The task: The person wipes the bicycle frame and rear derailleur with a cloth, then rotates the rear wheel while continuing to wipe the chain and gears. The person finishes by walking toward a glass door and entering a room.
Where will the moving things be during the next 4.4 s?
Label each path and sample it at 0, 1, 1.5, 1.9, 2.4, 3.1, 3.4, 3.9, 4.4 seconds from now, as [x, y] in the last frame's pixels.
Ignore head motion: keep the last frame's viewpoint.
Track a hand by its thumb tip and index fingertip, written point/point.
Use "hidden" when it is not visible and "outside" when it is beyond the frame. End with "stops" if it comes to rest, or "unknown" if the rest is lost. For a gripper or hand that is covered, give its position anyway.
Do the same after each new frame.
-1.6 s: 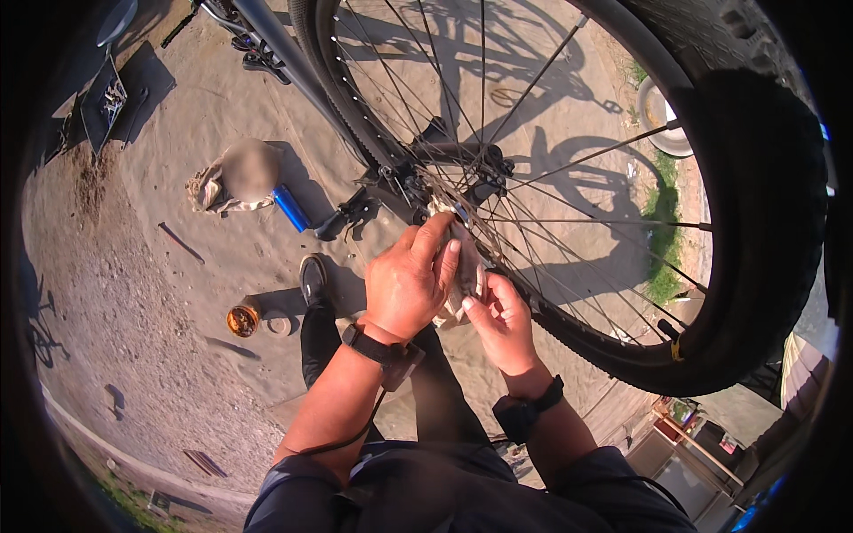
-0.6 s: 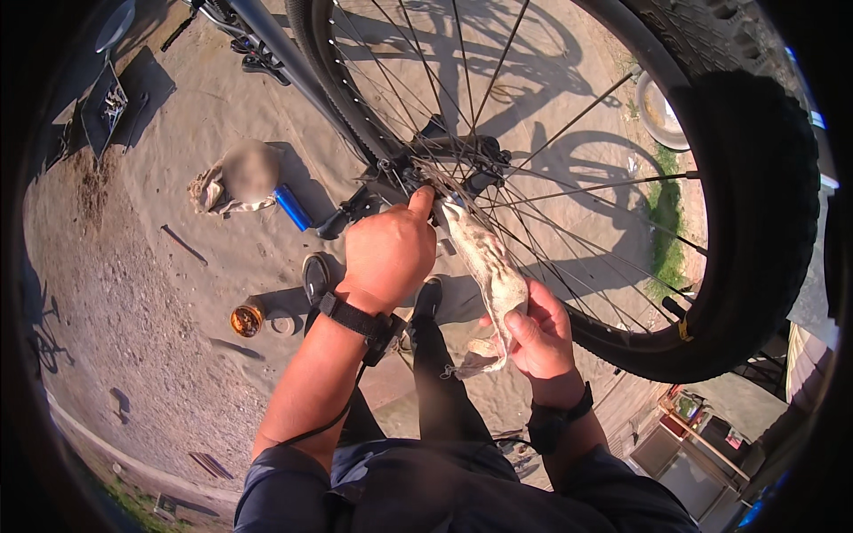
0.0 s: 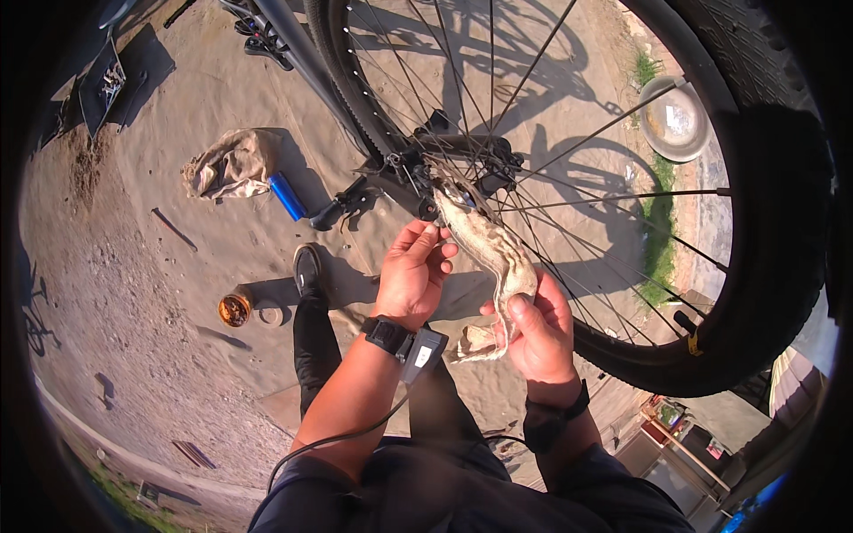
stained off-white cloth strip: [496, 256] [492, 244] [503, 248] [500, 239] [489, 271] [486, 265] [502, 264] [464, 253] [460, 253]
left hand: [428, 227]/[432, 224] [431, 229]/[434, 220] [435, 235]/[437, 220] [454, 231]/[449, 218] [469, 265]/[475, 279] [461, 287]/[450, 292] [456, 246]/[448, 255] [449, 286]/[437, 291] [442, 283]/[431, 285]
right hand: [516, 296]/[507, 266] [521, 276]/[518, 250] [528, 270]/[533, 243] [522, 255]/[533, 220] [506, 290]/[512, 262] [513, 297]/[498, 303] [556, 316]/[543, 316] [490, 280]/[485, 287] [480, 274]/[476, 280]

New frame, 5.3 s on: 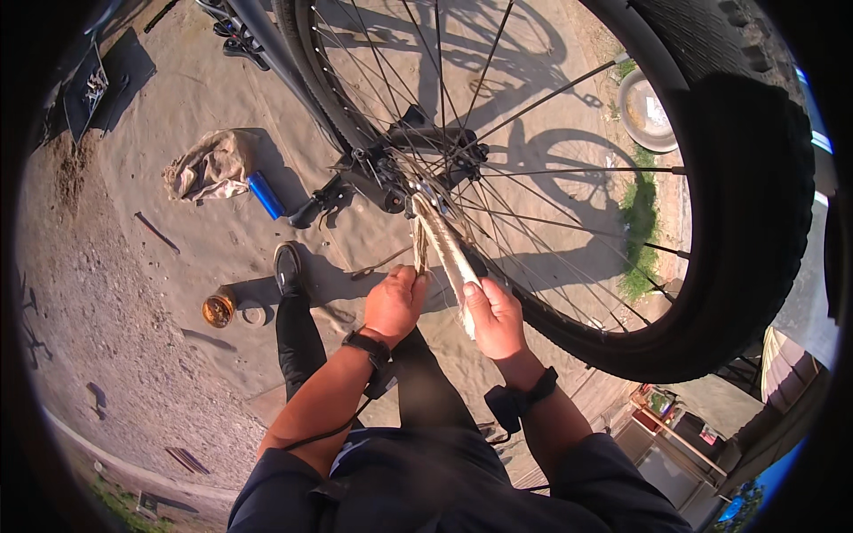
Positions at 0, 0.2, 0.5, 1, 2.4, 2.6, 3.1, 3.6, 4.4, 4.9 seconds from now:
stained off-white cloth strip: [441, 247] [448, 244] [456, 266] [455, 259] [453, 257] [439, 241] [447, 257] [412, 270] [412, 376] [344, 354]
left hand: [423, 280]/[411, 283] [419, 273]/[409, 278] [428, 234]/[418, 241] [420, 237]/[411, 241] [427, 227]/[415, 234] [416, 272]/[407, 273] [416, 244]/[405, 247] [381, 277]/[389, 277] [418, 374]/[420, 382] [338, 363]/[338, 362]
right hand: [467, 284]/[463, 296] [475, 284]/[474, 294] [491, 332]/[486, 343] [492, 319]/[487, 330] [479, 318]/[481, 332] [454, 282]/[454, 296] [472, 309]/[469, 319] [426, 372]/[431, 374] [434, 382]/[425, 369] [454, 323]/[447, 341]

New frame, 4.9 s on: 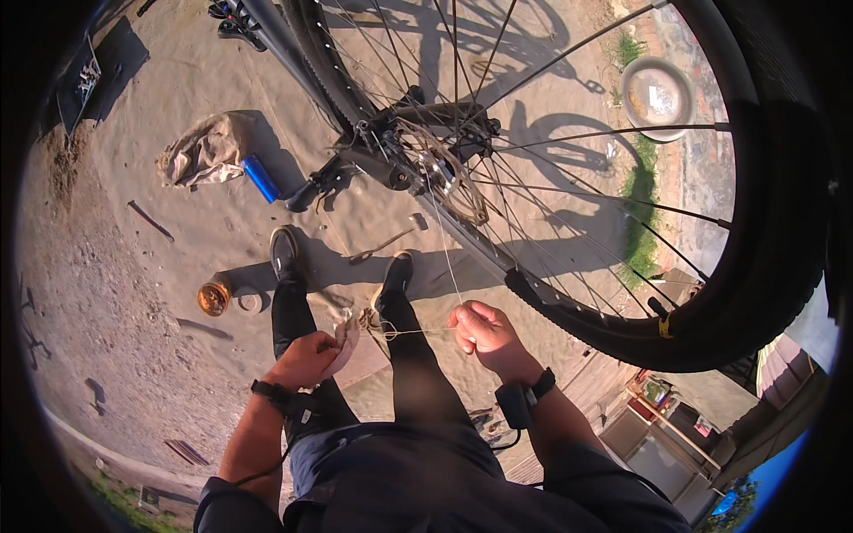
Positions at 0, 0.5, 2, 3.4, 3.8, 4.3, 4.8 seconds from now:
stained off-white cloth strip: [343, 341] [359, 311] [431, 173] [433, 181] stops
left hand: [337, 351]/[337, 350] [354, 324]/[351, 322] [436, 200]/[434, 177] [420, 200]/[428, 179] stops
right hand: [458, 309]/[451, 328] [490, 357]/[498, 336] [533, 343]/[527, 309] [636, 362]/[642, 308] [636, 387]/[648, 297] [643, 386]/[651, 302] [652, 381]/[659, 294]

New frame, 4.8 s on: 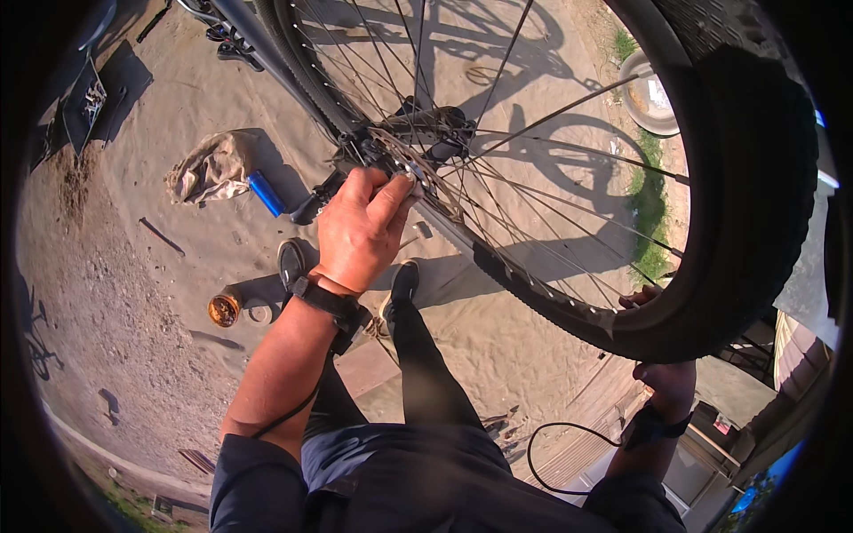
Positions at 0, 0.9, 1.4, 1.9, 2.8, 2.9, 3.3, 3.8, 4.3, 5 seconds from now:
stained off-white cloth strip: [412, 184] [412, 184] [410, 183] [410, 183] [409, 185] [411, 185] [414, 183] [390, 233] [382, 234] [418, 179]
left hand: [403, 201]/[407, 180] [402, 201]/[407, 179] [402, 200]/[406, 180] [401, 200]/[406, 179] [402, 200]/[406, 179] [402, 198]/[407, 177] [401, 201]/[411, 178] [387, 250]/[389, 232] [374, 245]/[372, 227] [420, 203]/[416, 184]
right hand: [646, 377]/[654, 285] [682, 358]/[713, 269] [729, 327]/[736, 275] [727, 327]/[739, 262] [673, 352]/[687, 289] [710, 345]/[728, 272] [667, 356]/[677, 291] [687, 343]/[700, 280] [678, 357]/[701, 290] [672, 357]/[679, 288]

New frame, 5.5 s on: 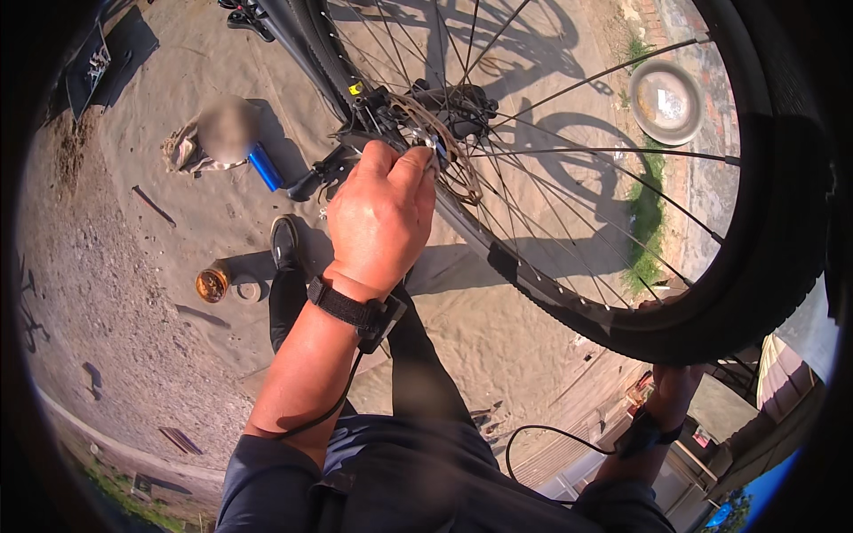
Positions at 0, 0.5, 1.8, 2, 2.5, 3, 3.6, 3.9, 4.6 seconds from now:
stained off-white cloth strip: [429, 156] [425, 159] [427, 160] [430, 159] [426, 160] [427, 160] [425, 160] [419, 224] [445, 202]
left hand: [423, 178]/[425, 155] [408, 182]/[424, 158] [412, 182]/[427, 161] [416, 182]/[429, 160] [411, 182]/[428, 162] [407, 185]/[427, 161] [405, 187]/[431, 167] [404, 246]/[425, 230] [421, 175]/[433, 173]
right hand: [680, 353]/[679, 297] [642, 342]/[630, 302] [695, 366]/[719, 290] [745, 331]/[757, 258] [725, 336]/[738, 285] [664, 369]/[694, 308] [707, 341]/[731, 286] [692, 365]/[718, 299] [712, 334]/[704, 289]

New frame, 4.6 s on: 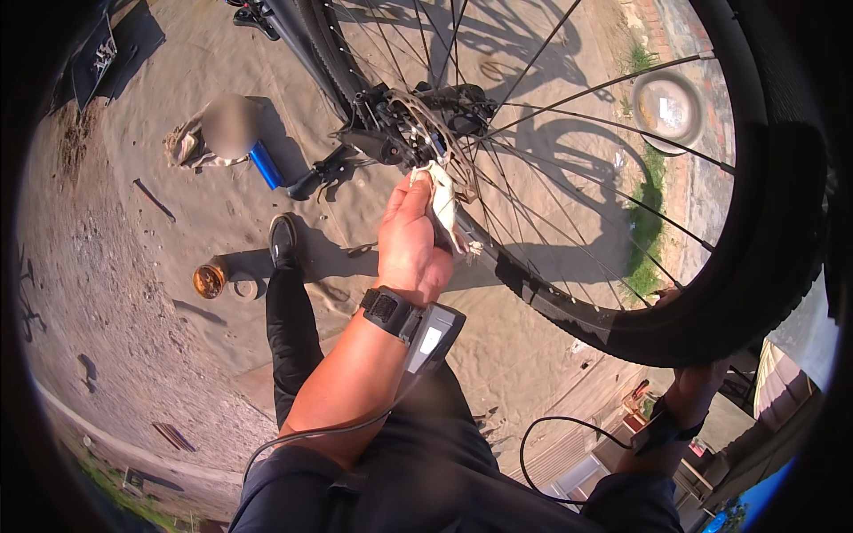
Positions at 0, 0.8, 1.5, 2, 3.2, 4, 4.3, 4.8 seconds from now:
stained off-white cloth strip: [441, 200] [437, 179] [438, 163] [380, 177] [402, 207] [369, 138] [363, 142] [369, 159]
black spoked bicycle wheel with disc rotor: [482, 127] [484, 114] [486, 98] [488, 102] [487, 106] [506, 115] [509, 117] [516, 113]
left hand: [417, 172]/[430, 170] [432, 163]/[435, 166] [447, 164]/[437, 157] [393, 169]/[388, 165] [402, 214]/[400, 201] [367, 132]/[374, 138] [370, 129]/[372, 139] [364, 155]/[361, 155]
right hand: [711, 336]/[702, 292] [610, 369]/[610, 295] [595, 356]/[596, 293] [589, 362]/[592, 299] [593, 365]/[594, 298] stops

